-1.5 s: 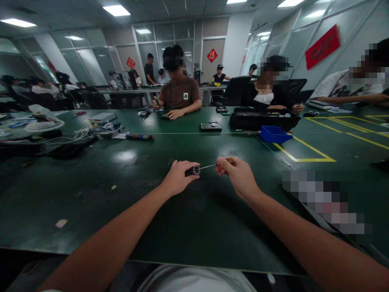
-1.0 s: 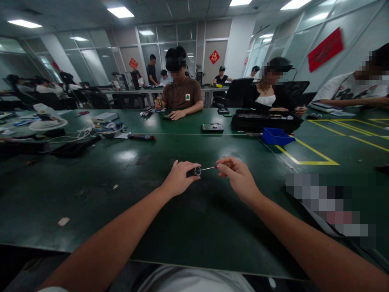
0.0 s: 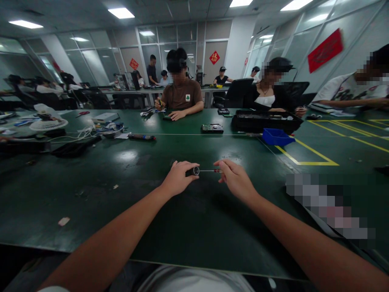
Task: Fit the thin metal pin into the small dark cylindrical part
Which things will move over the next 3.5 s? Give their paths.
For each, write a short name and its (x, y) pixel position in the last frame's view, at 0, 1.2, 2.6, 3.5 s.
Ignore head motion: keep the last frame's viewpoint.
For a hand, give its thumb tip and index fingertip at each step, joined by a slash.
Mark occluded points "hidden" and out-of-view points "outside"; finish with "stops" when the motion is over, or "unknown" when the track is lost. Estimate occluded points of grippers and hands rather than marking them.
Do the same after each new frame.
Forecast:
small dark cylindrical part: (192, 171) (193, 171) (193, 170) (200, 184)
thin metal pin tool: (210, 170) (210, 168) (214, 167) (216, 165)
left hand: (197, 176)/(200, 166) (198, 175)/(201, 165) (198, 176)/(200, 164) (207, 189)/(206, 183)
right hand: (219, 164)/(214, 165) (218, 161)/(217, 163) (225, 160)/(223, 162) (228, 157)/(224, 160)

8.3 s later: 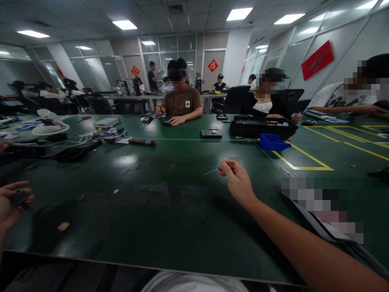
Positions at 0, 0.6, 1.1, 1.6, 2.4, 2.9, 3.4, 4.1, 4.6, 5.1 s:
small dark cylindrical part: hidden hidden (74, 174) (186, 173) (193, 175) (193, 176) (193, 177) (193, 173) (194, 176) (194, 172)
thin metal pin tool: (213, 171) (213, 171) (211, 174) (217, 182) (209, 171) (210, 173) (210, 175) (210, 173) (212, 171) (214, 170)
small round metal cap: hidden hidden hidden hidden (196, 174) (198, 176) (197, 176) (197, 173) (204, 176) (204, 176)
right hand: (222, 163)/(220, 166) (222, 163)/(220, 167) (218, 165)/(217, 170) (220, 166)/(220, 174) (219, 166)/(217, 167) (217, 168)/(216, 172) (219, 169)/(213, 167) (222, 163)/(220, 169) (223, 162)/(222, 166) (226, 159)/(226, 164)

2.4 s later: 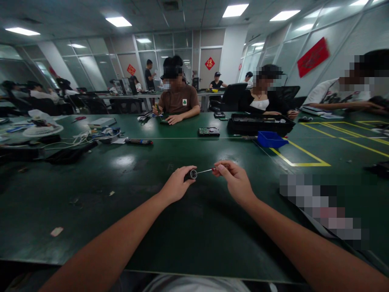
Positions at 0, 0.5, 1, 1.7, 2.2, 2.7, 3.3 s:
small round metal cap: (194, 174) (195, 175) (195, 175) (194, 172) (202, 175) (202, 175) hidden
left hand: (193, 180)/(197, 169) (195, 180)/(198, 170) (195, 181)/(199, 171) (195, 178)/(197, 168) (195, 179)/(198, 170) (195, 176)/(197, 166) (205, 177)/(205, 175)
right hand: (217, 165)/(214, 165) (215, 167)/(213, 171) (216, 167)/(211, 166) (219, 161)/(218, 167) (221, 161)/(220, 165) (224, 157)/(224, 163) (225, 157)/(224, 161)

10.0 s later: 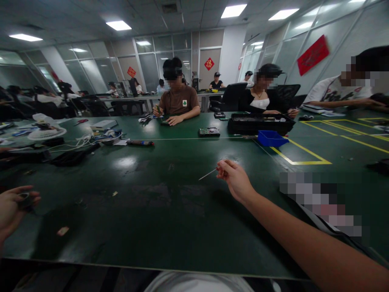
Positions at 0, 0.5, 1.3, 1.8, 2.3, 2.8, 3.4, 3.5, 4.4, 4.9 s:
small dark cylindrical part: (25, 201) (114, 171) (190, 179) stops
left hand: (41, 194)/(38, 189) (120, 173)/(124, 161) (193, 185)/(197, 177) (195, 181)/(197, 171) stops
right hand: (219, 161)/(218, 165) (219, 161)/(218, 166) (220, 163)/(218, 164) (215, 165)/(213, 166) (213, 168)/(213, 173) (216, 168)/(210, 168) (215, 167)/(209, 170) (215, 168)/(210, 169) stops

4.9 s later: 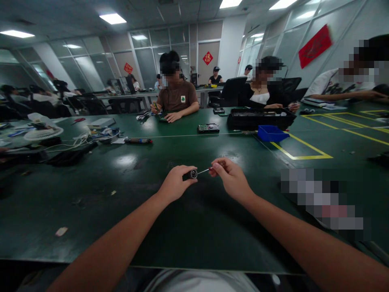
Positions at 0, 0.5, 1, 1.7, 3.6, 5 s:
small dark cylindrical part: (190, 174) (190, 175) (191, 176) (181, 171) (37, 193) (31, 197)
small round metal cap: (194, 174) (194, 174) (199, 181) (199, 181) hidden hidden
left hand: (196, 180)/(198, 169) (196, 181)/(197, 170) (195, 181)/(198, 171) (190, 171)/(189, 172) (46, 191)/(43, 183) (37, 189)/(36, 188)

